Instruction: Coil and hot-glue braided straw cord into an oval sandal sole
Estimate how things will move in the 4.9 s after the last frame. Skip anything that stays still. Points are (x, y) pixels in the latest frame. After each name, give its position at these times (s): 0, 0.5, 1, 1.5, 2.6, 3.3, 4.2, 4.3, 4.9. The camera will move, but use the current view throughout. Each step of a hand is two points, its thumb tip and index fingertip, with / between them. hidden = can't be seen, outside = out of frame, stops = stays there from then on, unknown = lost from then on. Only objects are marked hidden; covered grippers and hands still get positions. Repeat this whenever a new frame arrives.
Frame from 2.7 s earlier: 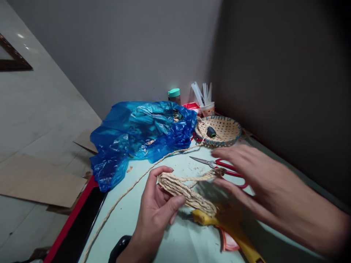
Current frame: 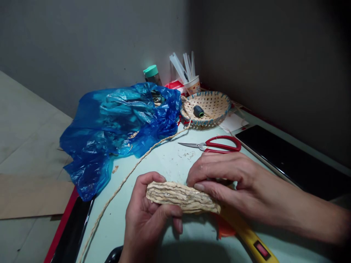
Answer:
coiled straw cord sole: (182, 198) (176, 191) (176, 186) (177, 191) (179, 191) (179, 194) (181, 189) (181, 190) (180, 194)
left hand: (177, 204)/(158, 183) (177, 195)/(159, 179) (172, 193)/(170, 173) (169, 194)/(172, 184) (175, 196)/(180, 177) (176, 197)/(179, 178) (164, 195)/(167, 184) (164, 195)/(167, 185) (168, 193)/(174, 191)
right hand: (200, 184)/(191, 198) (188, 197)/(188, 194) (194, 186)/(186, 184) (202, 187)/(194, 193) (197, 190)/(201, 197) (195, 195)/(196, 197) (197, 181)/(186, 162) (198, 175)/(186, 167) (198, 182)/(188, 187)

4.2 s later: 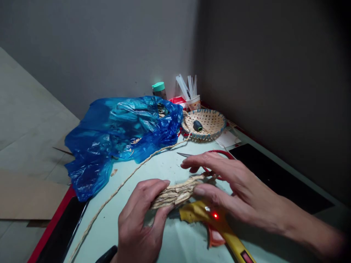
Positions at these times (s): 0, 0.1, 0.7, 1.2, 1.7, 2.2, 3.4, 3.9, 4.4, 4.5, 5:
coiled straw cord sole: (178, 193) (178, 194) (177, 196) (179, 201) (180, 206) (178, 201) (164, 198) (161, 207) (153, 193) (153, 183) (162, 169)
left hand: (162, 198)/(167, 187) (162, 198)/(167, 187) (166, 196)/(172, 194) (177, 201)/(178, 195) (178, 201)/(182, 205) (176, 196)/(178, 198) (158, 178)/(165, 190) (156, 179)/(161, 187) (114, 165)/(120, 170) (134, 168)/(132, 157) (157, 179)/(160, 192)
right hand: (193, 185)/(184, 168) (194, 180)/(184, 172) (194, 186)/(184, 191) (196, 191)/(192, 196) (198, 196)/(190, 202) (196, 189)/(188, 195) (187, 188)/(176, 176) (174, 198)/(176, 208) (160, 194)/(169, 205) (161, 185)/(164, 199) (168, 170)/(165, 179)

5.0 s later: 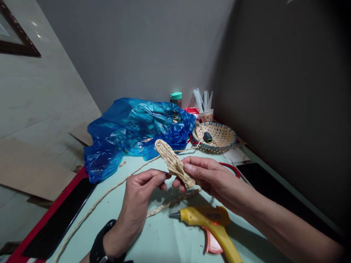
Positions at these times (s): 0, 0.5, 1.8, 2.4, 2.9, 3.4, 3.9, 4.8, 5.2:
coiled straw cord sole: (174, 164) (167, 173) (167, 175) (162, 172) (163, 174) (160, 169) (167, 173) (172, 180) (169, 183)
left hand: (167, 174)/(168, 186) (176, 183)/(177, 169) (176, 182)/(175, 175) (168, 179)/(174, 176) (169, 178)/(171, 174) (171, 179)/(167, 176) (170, 178)/(142, 151) (157, 193)/(173, 187) (156, 203)/(172, 194)
right hand: (180, 165)/(175, 173) (177, 173)/(181, 177) (187, 164)/(194, 171) (188, 179)/(179, 179) (182, 201)/(175, 197) (187, 186)/(171, 176) (180, 186)/(170, 169) (179, 190)/(167, 174) (177, 196)/(167, 185)

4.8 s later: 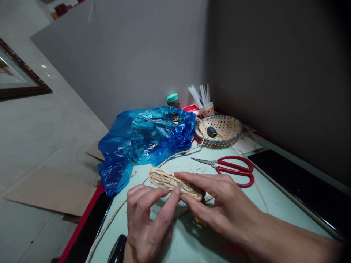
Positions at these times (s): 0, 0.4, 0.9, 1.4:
left hand: (164, 199)/(178, 192) (165, 209)/(177, 199) (166, 212)/(181, 201) (155, 189)/(163, 180)
right hand: (184, 193)/(170, 179) (182, 199)/(172, 190) (182, 202)/(169, 188) (190, 187)/(183, 187)

